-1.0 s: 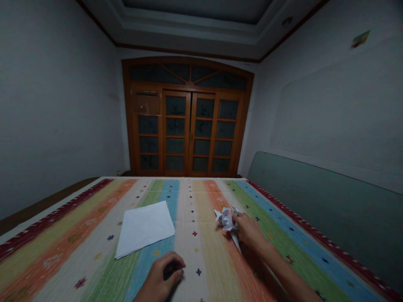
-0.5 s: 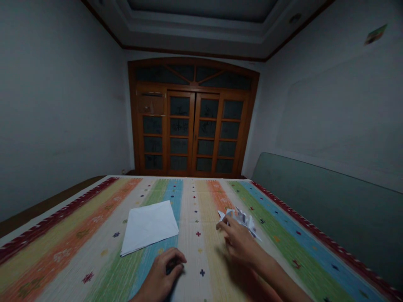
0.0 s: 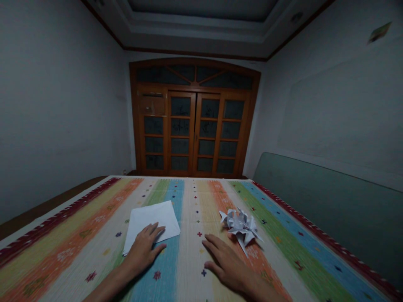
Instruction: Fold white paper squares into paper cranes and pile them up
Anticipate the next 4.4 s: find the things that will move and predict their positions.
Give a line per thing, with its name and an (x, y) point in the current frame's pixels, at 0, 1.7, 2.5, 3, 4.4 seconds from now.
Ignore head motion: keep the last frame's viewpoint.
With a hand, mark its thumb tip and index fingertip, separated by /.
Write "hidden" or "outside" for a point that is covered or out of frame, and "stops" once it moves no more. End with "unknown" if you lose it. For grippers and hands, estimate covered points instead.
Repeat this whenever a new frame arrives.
white paper square: (152, 224) (190, 258) (194, 264) (195, 264) (196, 246)
left hand: (162, 244)/(164, 230) (202, 301)/(208, 297) (177, 264)/(183, 240) (165, 255)/(179, 241) (173, 251)/(174, 259)
right hand: (206, 266)/(203, 243) (203, 271)/(196, 250) (205, 260)/(205, 238) (221, 248)/(208, 237) (218, 264)/(208, 242)

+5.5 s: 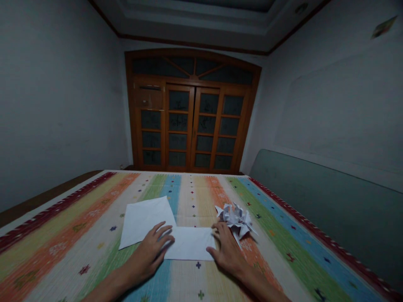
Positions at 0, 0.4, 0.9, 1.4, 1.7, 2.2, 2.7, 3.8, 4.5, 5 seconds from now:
left hand: (163, 249)/(175, 243) (171, 263)/(182, 244) (170, 258)/(176, 254) (164, 266)/(178, 257) (160, 261)/(178, 252) (170, 249)/(178, 240) (170, 250)/(174, 250) (177, 266)/(188, 245) (164, 247)/(171, 229) (166, 257)/(172, 261)
right hand: (211, 250)/(209, 232) (201, 264)/(196, 239) (202, 264)/(197, 237) (201, 265)/(196, 241) (195, 272)/(189, 244) (193, 285)/(184, 259) (190, 299)/(180, 270) (191, 299)/(180, 267) (194, 287)/(183, 263) (196, 268)/(191, 261)

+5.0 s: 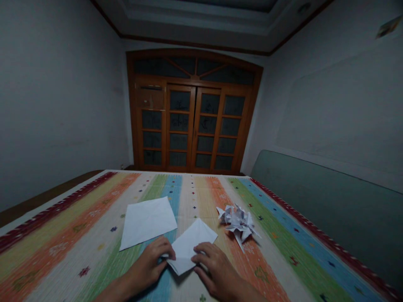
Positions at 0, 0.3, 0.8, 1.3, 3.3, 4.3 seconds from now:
left hand: (166, 259)/(173, 263) (166, 260)/(172, 265) (167, 257)/(165, 262) (167, 250)/(163, 257) (156, 252)/(162, 260) (178, 268)/(190, 251)
right hand: (198, 270)/(192, 263) (200, 266)/(194, 265) (201, 267)/(197, 268) (199, 260)/(199, 261) (200, 269)/(186, 260) (213, 258)/(201, 241)

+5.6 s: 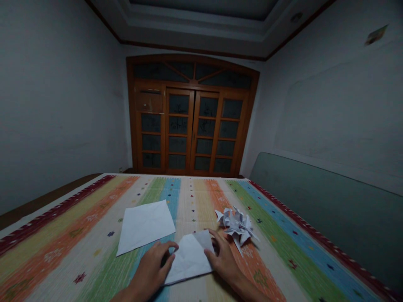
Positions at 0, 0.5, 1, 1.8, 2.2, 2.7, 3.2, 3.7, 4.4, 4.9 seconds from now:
white paper square: (190, 258) (191, 261) (185, 267) (183, 268) (183, 267) (183, 267) (183, 267) (186, 266) (186, 268) (186, 273)
left hand: (173, 255)/(178, 251) (176, 271)/(189, 253) (178, 276)/(188, 248) (182, 285)/(187, 248) (181, 287)/(186, 248) (183, 291)/(186, 248) (179, 288)/(186, 249) (179, 280)/(189, 256) (169, 271)/(188, 260) (178, 257)/(186, 254)
right hand: (204, 251)/(202, 232) (205, 263)/(198, 240) (193, 296)/(184, 259) (194, 292)/(181, 265) (194, 282)/(183, 268) (196, 280)/(189, 264) (196, 280)/(190, 263) (195, 276)/(186, 274) (197, 288)/(191, 271) (203, 274)/(195, 255)

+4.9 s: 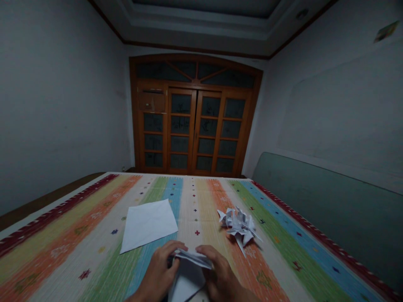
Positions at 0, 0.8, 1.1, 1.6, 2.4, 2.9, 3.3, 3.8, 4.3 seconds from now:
left hand: (181, 256)/(188, 253) (166, 268)/(185, 262) (169, 277)/(191, 257) (176, 284)/(190, 262) (171, 280)/(178, 268) (176, 288)/(180, 270) (176, 273)/(187, 265) (175, 258)/(184, 255) (175, 263)/(189, 243)
right hand: (206, 274)/(198, 255) (204, 282)/(187, 266) (205, 283)/(187, 262) (198, 290)/(187, 257) (196, 287)/(189, 269) (198, 278)/(191, 269) (197, 264)/(193, 266) (203, 258)/(195, 250) (199, 265)/(191, 245)

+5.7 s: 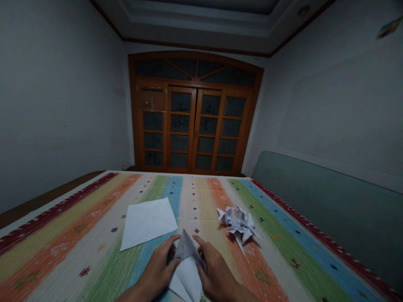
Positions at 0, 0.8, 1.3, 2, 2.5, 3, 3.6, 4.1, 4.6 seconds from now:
white paper square: (186, 268) (183, 269) (186, 272) (188, 276) (185, 278) (184, 269) (186, 255) stops
left hand: (177, 260)/(181, 238) (178, 259)/(180, 244) (182, 257)/(184, 263) (176, 280)/(185, 283) (177, 277)/(188, 258) (173, 267)/(180, 249) (171, 255)/(173, 254) (176, 283)/(188, 261) (179, 277)/(186, 268)
right hand: (199, 265)/(193, 239) (195, 273)/(186, 266) (199, 267)/(191, 248) (200, 274)/(190, 273) (193, 300)/(185, 277) (193, 297)/(189, 244) (200, 256)/(196, 245) (205, 260)/(193, 259) (195, 281)/(189, 275)

